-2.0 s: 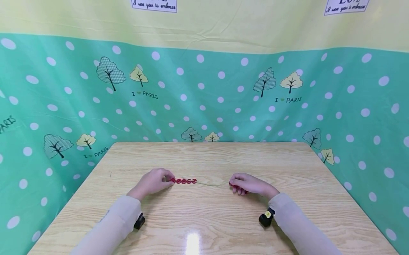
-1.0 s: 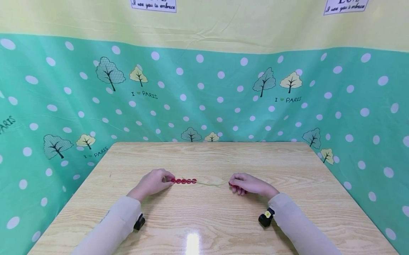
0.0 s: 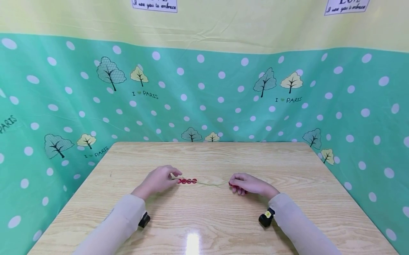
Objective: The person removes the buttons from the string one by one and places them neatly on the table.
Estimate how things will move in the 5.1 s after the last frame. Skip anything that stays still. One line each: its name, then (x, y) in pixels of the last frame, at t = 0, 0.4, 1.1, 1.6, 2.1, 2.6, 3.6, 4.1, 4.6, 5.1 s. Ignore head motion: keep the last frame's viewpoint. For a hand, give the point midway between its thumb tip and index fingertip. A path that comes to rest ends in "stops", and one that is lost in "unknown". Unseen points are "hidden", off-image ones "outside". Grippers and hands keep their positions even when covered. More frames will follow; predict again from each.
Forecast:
left hand: (177, 179) (180, 178) (198, 178) (212, 180) (221, 183) (227, 184) (228, 185) (227, 184) (225, 183) (223, 182)

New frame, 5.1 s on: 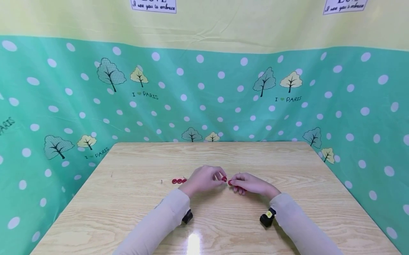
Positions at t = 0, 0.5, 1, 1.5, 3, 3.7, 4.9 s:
red button: (224, 179) (222, 178) (219, 177) (216, 176) (205, 173) (199, 173) (191, 171)
left hand: (223, 182) (220, 181) (217, 180) (214, 179) (203, 177) (196, 177) (189, 174)

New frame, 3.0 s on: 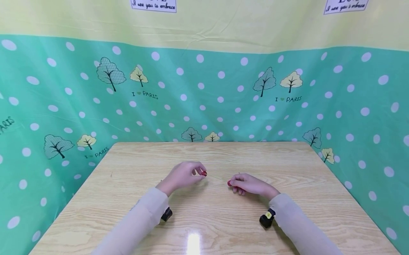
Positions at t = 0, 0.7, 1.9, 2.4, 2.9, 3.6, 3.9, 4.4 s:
red button: (204, 174) (198, 173) (191, 172) (187, 171) (184, 171) (181, 172) (178, 173) (175, 174)
left hand: (203, 177) (196, 177) (189, 174) (184, 174) (182, 174) (178, 175) (176, 176) (172, 177)

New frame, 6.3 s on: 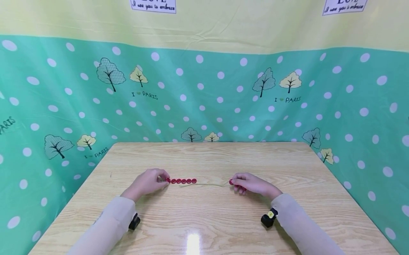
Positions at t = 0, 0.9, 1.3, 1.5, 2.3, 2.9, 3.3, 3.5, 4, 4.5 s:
left hand: (165, 183) (165, 183) (165, 183) (167, 181) (183, 180) (202, 179) (216, 182) (220, 182) (226, 184) (226, 184)

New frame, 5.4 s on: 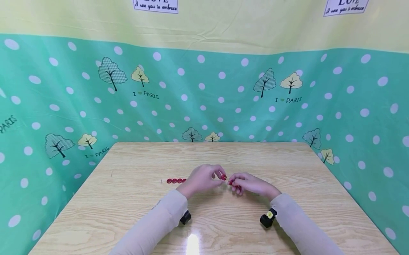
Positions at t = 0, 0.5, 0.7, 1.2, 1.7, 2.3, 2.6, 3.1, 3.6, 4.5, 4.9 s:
red button: (224, 178) (221, 176) (220, 175) (217, 174) (213, 173) (210, 172) (207, 172) (203, 171) (200, 170) (193, 170) (189, 170)
left hand: (222, 181) (220, 179) (218, 179) (215, 178) (211, 177) (208, 176) (206, 175) (201, 175) (198, 174) (191, 174) (187, 173)

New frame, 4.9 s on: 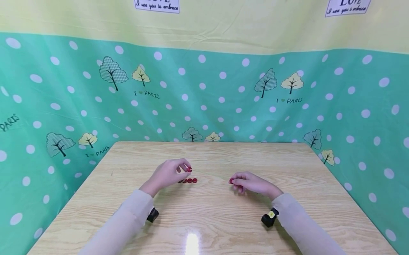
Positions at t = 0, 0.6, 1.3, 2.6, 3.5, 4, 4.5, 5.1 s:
red button: (189, 169) (184, 170) (180, 169) (172, 171) (168, 172) (165, 175) (163, 178) (164, 180)
left hand: (187, 173) (182, 173) (178, 173) (170, 174) (165, 176) (162, 178) (161, 182) (161, 182)

